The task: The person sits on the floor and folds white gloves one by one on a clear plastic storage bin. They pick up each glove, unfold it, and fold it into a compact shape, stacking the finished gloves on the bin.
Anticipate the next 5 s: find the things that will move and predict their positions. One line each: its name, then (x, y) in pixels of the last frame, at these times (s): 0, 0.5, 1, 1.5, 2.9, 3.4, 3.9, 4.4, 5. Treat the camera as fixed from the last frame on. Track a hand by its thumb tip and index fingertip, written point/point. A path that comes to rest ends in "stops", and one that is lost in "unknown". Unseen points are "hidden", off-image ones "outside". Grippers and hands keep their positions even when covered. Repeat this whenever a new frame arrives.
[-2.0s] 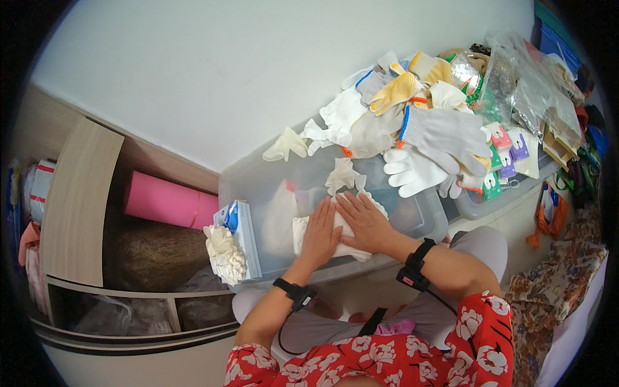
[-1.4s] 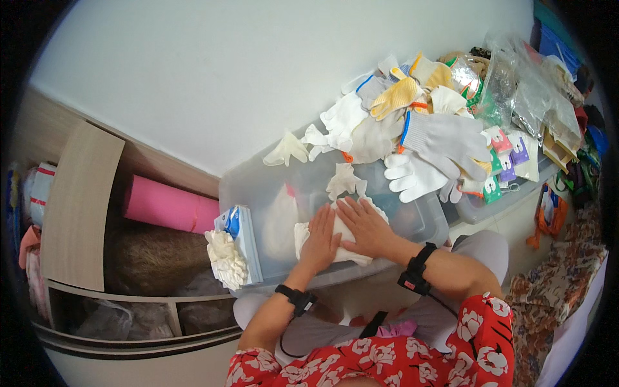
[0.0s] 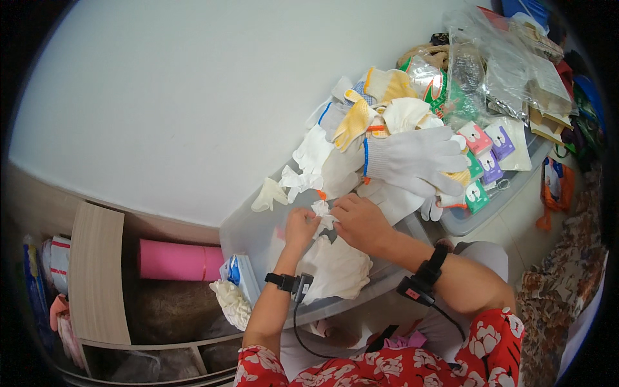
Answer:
thin white glove: (324, 217) (303, 211) (290, 233) (293, 253) (299, 275) (297, 281) (308, 280) (309, 277) (304, 279)
left hand: (318, 218)/(311, 216) (290, 211)/(290, 212) (270, 233)/(268, 226) (258, 246)/(263, 244) (274, 250)/(281, 235) (286, 258)/(283, 238) (293, 271)/(290, 257) (297, 272)/(288, 260) (296, 278)/(286, 263)
right hand: (338, 224)/(338, 218) (332, 220)/(329, 205) (307, 224)/(314, 195) (309, 253)/(314, 248) (309, 265)/(302, 256) (329, 268)/(327, 261) (330, 257)/(330, 245) (330, 242)/(332, 234) (330, 239)/(332, 232)

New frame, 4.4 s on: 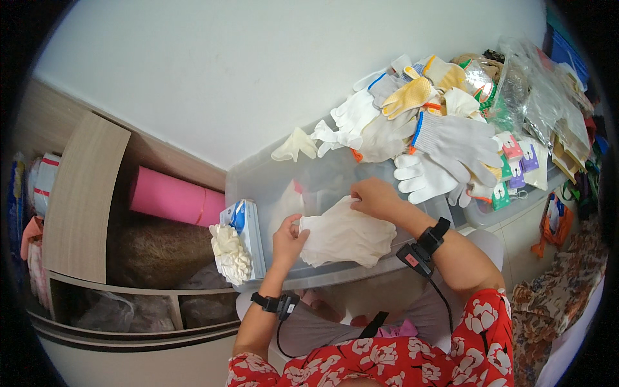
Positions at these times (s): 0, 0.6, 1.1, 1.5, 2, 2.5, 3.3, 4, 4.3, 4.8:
left hand: (307, 231)/(300, 216) (306, 237)/(299, 219) (339, 230)/(330, 209) (340, 230)/(329, 208) (340, 230)/(329, 208) (341, 229)/(329, 206) (342, 231)/(332, 206) (349, 229)/(339, 204) (351, 231)/(344, 204) (350, 237)/(340, 210)
right hand: (354, 206)/(357, 198) (353, 203)/(356, 196) (365, 218)/(371, 209) (368, 213)/(371, 210) (360, 223)/(368, 217) (378, 216)/(380, 210) (330, 247)/(332, 213) (350, 249)/(351, 209) stops

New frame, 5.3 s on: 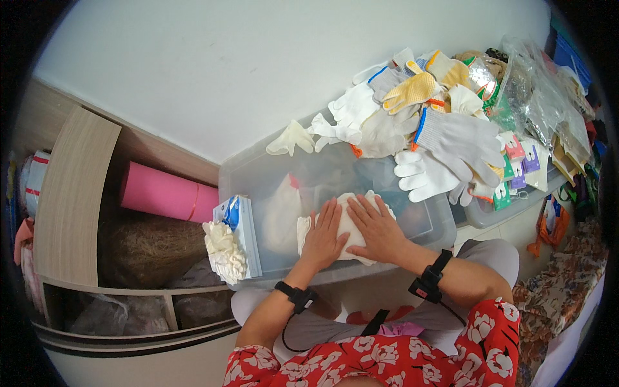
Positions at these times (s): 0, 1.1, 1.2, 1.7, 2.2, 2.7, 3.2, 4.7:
thin white glove: (326, 131) (326, 131) (326, 131) (326, 131) (326, 131) (323, 128) (329, 143) (324, 212)
right hand: (350, 249)/(352, 207) (348, 245)/(348, 208) (347, 239)/(347, 207) (367, 210)/(367, 192) (368, 201)/(371, 191) (369, 198)/(374, 192) (365, 191)/(369, 177) (341, 206)/(338, 199)

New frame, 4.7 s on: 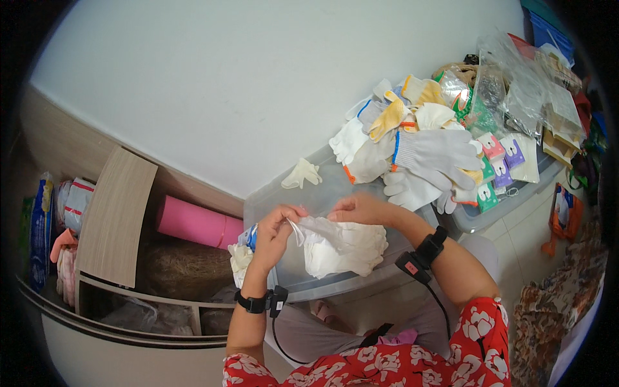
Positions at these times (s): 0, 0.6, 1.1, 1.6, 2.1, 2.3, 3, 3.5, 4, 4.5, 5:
thin white glove: (322, 230) (322, 231) (320, 225) (315, 226) (324, 226) (336, 237) (346, 248) (347, 247) (345, 253) (342, 244) (342, 244)
left hand: (290, 225)/(296, 223) (311, 229)/(304, 210) (299, 216)/(291, 198) (297, 216)/(284, 198) (298, 218)/(289, 202) (298, 224)/(291, 210) (314, 245)/(308, 234) (318, 251)/(313, 241) (332, 247)/(326, 232) (342, 251)/(330, 231) (340, 250)/(329, 229)
right hand: (331, 223)/(333, 219) (335, 242)/(331, 233) (327, 230)/(326, 223) (331, 222)/(327, 208) (336, 212)/(333, 209) (341, 217)/(340, 215) (347, 222)/(348, 217) (348, 219)/(351, 215) (326, 231)/(329, 217) (340, 256)/(339, 226) (348, 255)/(344, 225)

